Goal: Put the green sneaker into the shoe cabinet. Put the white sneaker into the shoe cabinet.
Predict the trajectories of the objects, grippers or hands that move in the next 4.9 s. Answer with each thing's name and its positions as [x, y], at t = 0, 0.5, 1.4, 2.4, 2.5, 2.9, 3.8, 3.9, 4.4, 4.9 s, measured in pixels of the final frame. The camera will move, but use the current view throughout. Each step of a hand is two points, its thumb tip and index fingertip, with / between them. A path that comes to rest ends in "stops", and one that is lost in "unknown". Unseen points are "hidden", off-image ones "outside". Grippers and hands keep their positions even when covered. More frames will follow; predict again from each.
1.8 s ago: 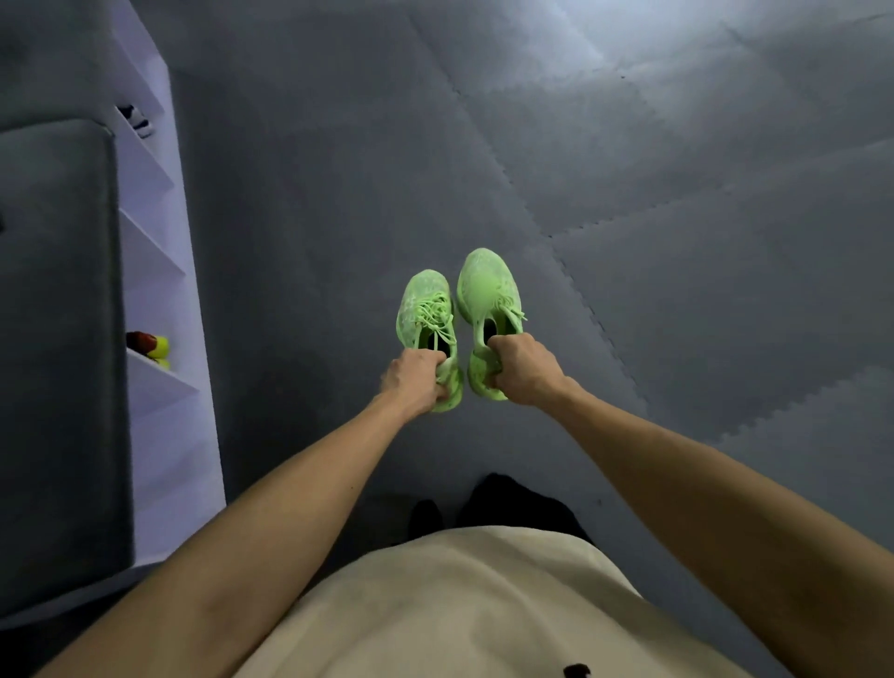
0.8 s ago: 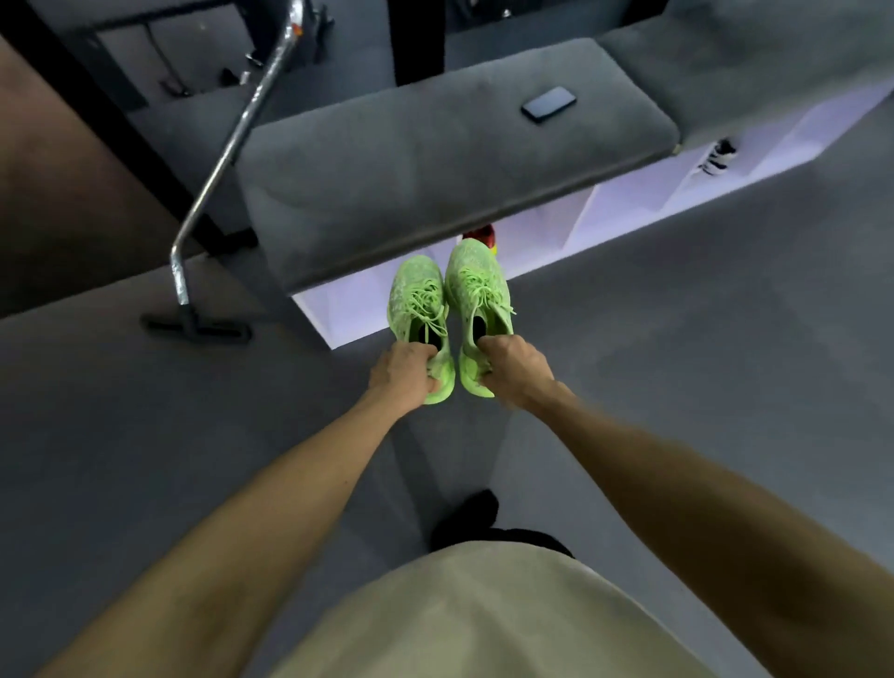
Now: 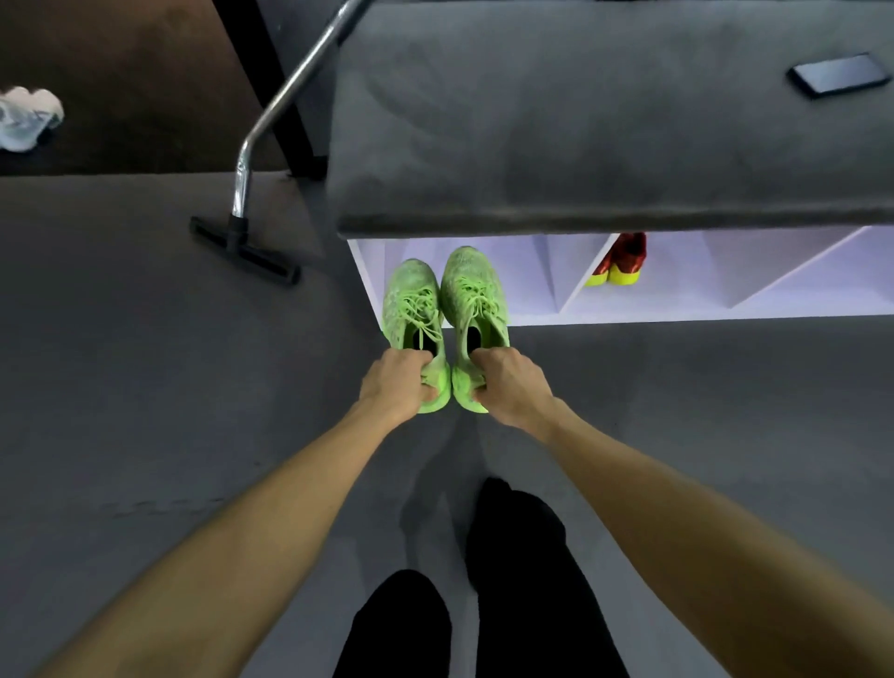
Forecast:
green sneaker: [415, 327] [416, 283] [405, 250] [394, 257] [394, 257] [394, 257] hidden hidden hidden hidden
green sneaker: [475, 319] [451, 276] [436, 248] [429, 255] [429, 255] [429, 255] hidden hidden hidden hidden
left hand: [435, 392]/[425, 382] [429, 320]/[425, 298] [414, 291]/[410, 263] [396, 475]/[363, 445] [375, 476]/[336, 450] [174, 519]/[145, 513] outside outside outside outside
right hand: [485, 383]/[479, 372] [456, 313]/[451, 304] [432, 292]/[437, 262] [446, 462]/[454, 418] [446, 456]/[451, 412] [295, 452]/[307, 394] outside outside outside outside

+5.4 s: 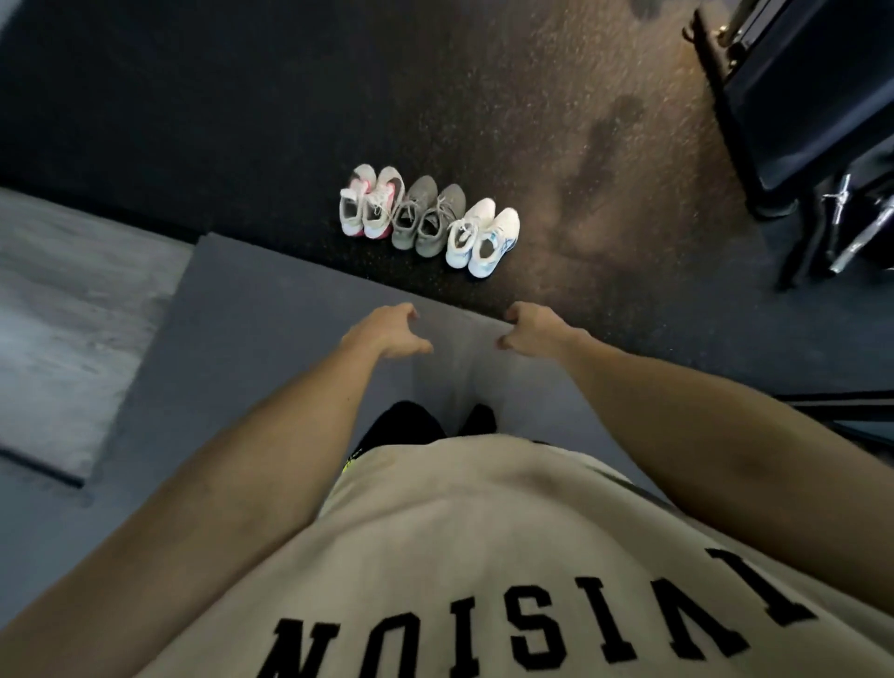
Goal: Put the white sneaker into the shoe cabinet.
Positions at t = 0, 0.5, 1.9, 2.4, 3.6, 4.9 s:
white sneaker with blue trim: [469, 233] [469, 233] [471, 224] [481, 157] [594, 143] outside
white sneaker with blue trim: [494, 243] [494, 243] [499, 238] [513, 178] [596, 210] outside
left hand: [432, 340]/[415, 313] [428, 187]/[428, 172] [457, 247]/[463, 247] [464, 191]/[469, 186] [515, 179]/[532, 180] outside
right hand: [494, 339]/[505, 317] [482, 198]/[500, 196] [481, 258]/[483, 254] [490, 199]/[493, 196] [518, 227]/[522, 221] outside

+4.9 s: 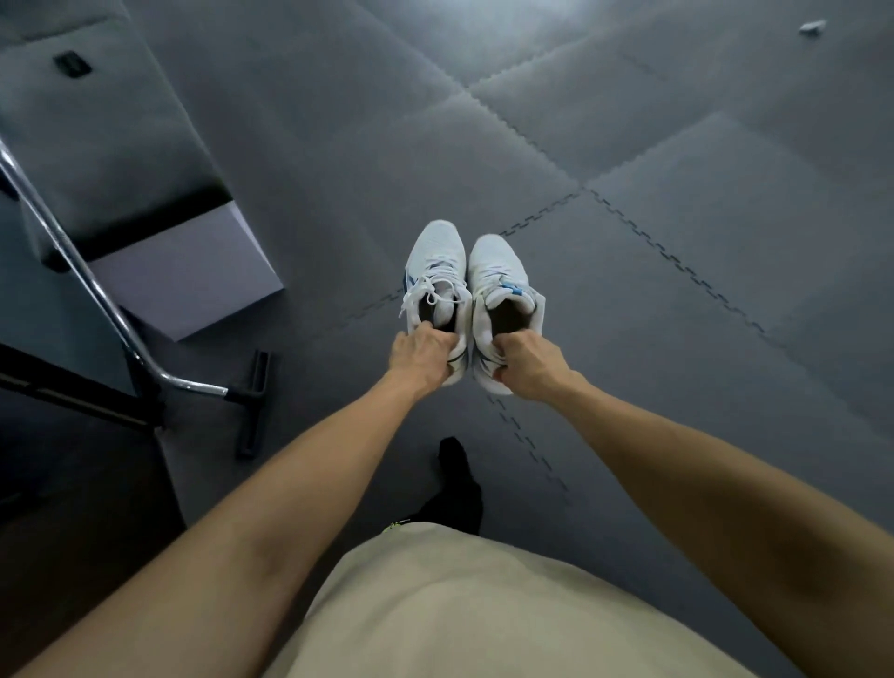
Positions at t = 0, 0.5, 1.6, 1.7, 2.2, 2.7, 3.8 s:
white sneaker with blue trim: [437, 294] [454, 118] outside outside outside outside [234, 158]
white sneaker with blue trim: [501, 305] [501, 129] outside outside outside outside [227, 155]
left hand: [449, 364]/[448, 350] [459, 199]/[459, 192] [436, 2]/[431, 2] outside outside [287, 29]/[282, 35] [264, 187]/[260, 190]
right hand: [496, 366]/[500, 361] [501, 201]/[502, 198] outside outside outside [286, 11]/[285, 12] [252, 177]/[250, 178]

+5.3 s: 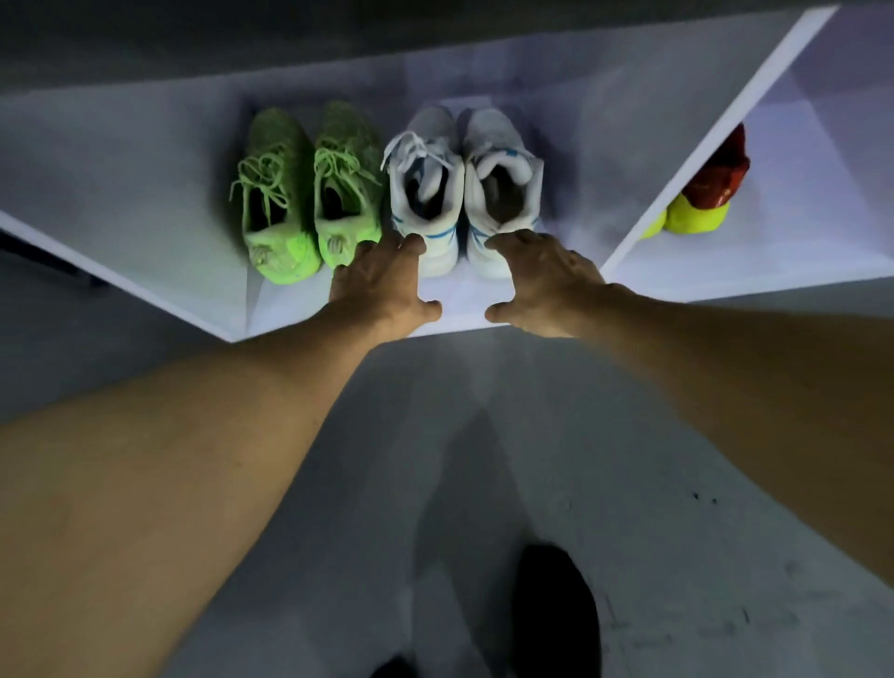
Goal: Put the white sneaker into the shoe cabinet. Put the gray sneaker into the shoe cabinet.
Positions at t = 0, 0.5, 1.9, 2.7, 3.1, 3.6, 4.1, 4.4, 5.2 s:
left hand: [439, 308]/[419, 250] [464, 459]/[415, 306] unknown
right hand: [489, 309]/[491, 233] [564, 427]/[559, 234] unknown

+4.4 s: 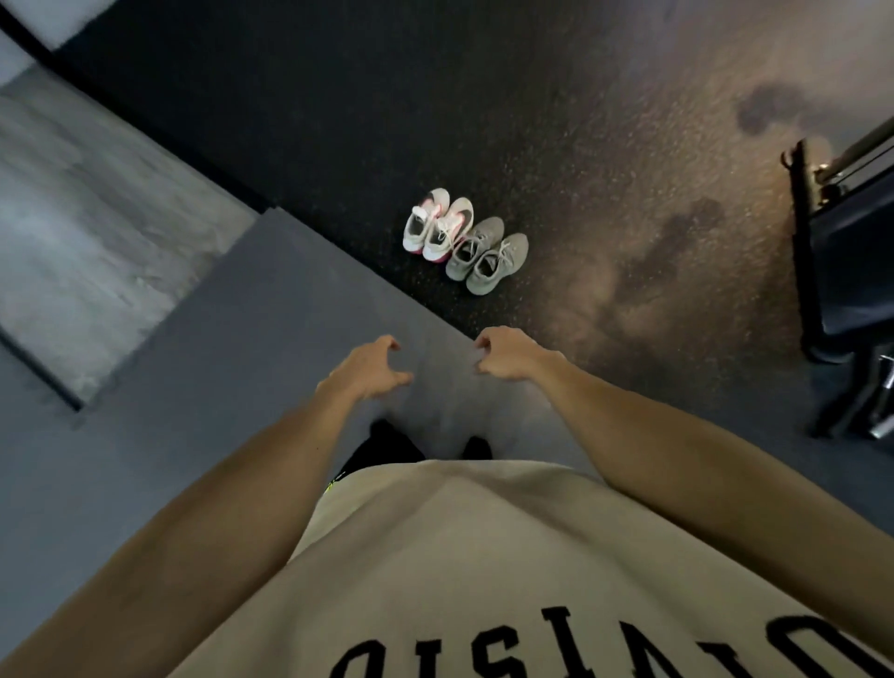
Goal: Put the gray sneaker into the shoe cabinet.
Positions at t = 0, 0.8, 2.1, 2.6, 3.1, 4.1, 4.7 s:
gray sneaker: [475, 247] [475, 247] [476, 245] [484, 222] [510, 129] [640, 103] [597, 415]
gray sneaker: [497, 264] [497, 264] [500, 262] [504, 242] [536, 162] [647, 165] [535, 477]
left hand: [413, 371]/[397, 342] [458, 153]/[458, 141] [456, 267]/[459, 266] [465, 237]/[469, 241] [482, 149]/[484, 153] [565, 113]/[569, 124] [518, 372]/[511, 385]
right hand: [473, 365]/[476, 342] [505, 184]/[517, 181] [467, 279]/[475, 275] [484, 246]/[486, 249] [506, 164]/[509, 166] [578, 151]/[579, 148] [473, 428]/[478, 422]

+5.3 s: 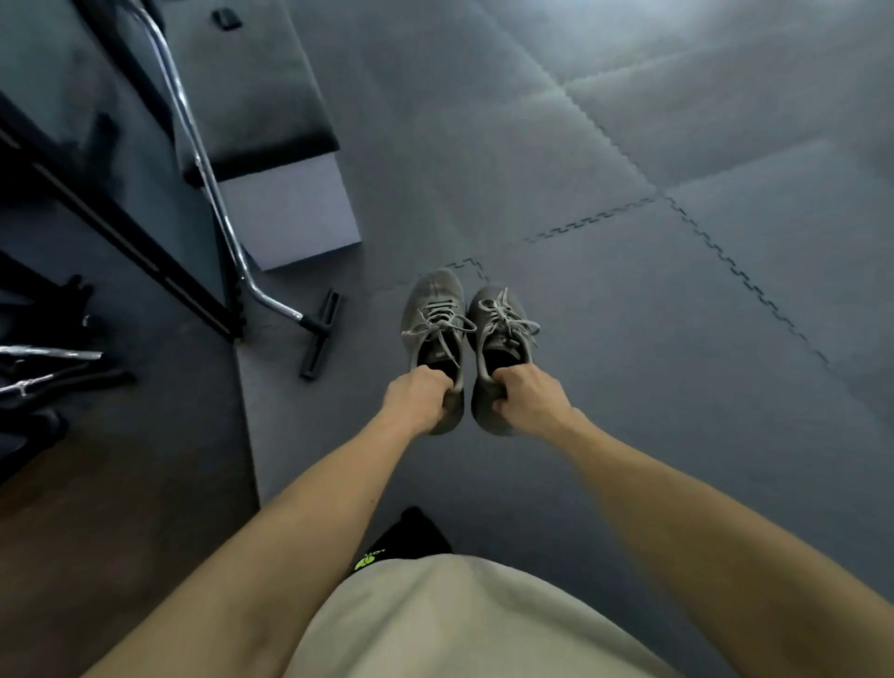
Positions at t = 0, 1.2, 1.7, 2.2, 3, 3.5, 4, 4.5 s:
gray sneaker: [436, 344] [565, 60] [556, 4] outside outside outside outside outside
gray sneaker: [500, 354] [606, 53] outside outside outside outside outside outside
left hand: [435, 405]/[440, 400] [567, 88]/[567, 91] [560, 22]/[561, 26] outside outside outside outside outside
right hand: [502, 400]/[501, 397] [608, 76]/[604, 76] [595, 8]/[591, 10] outside outside outside outside outside

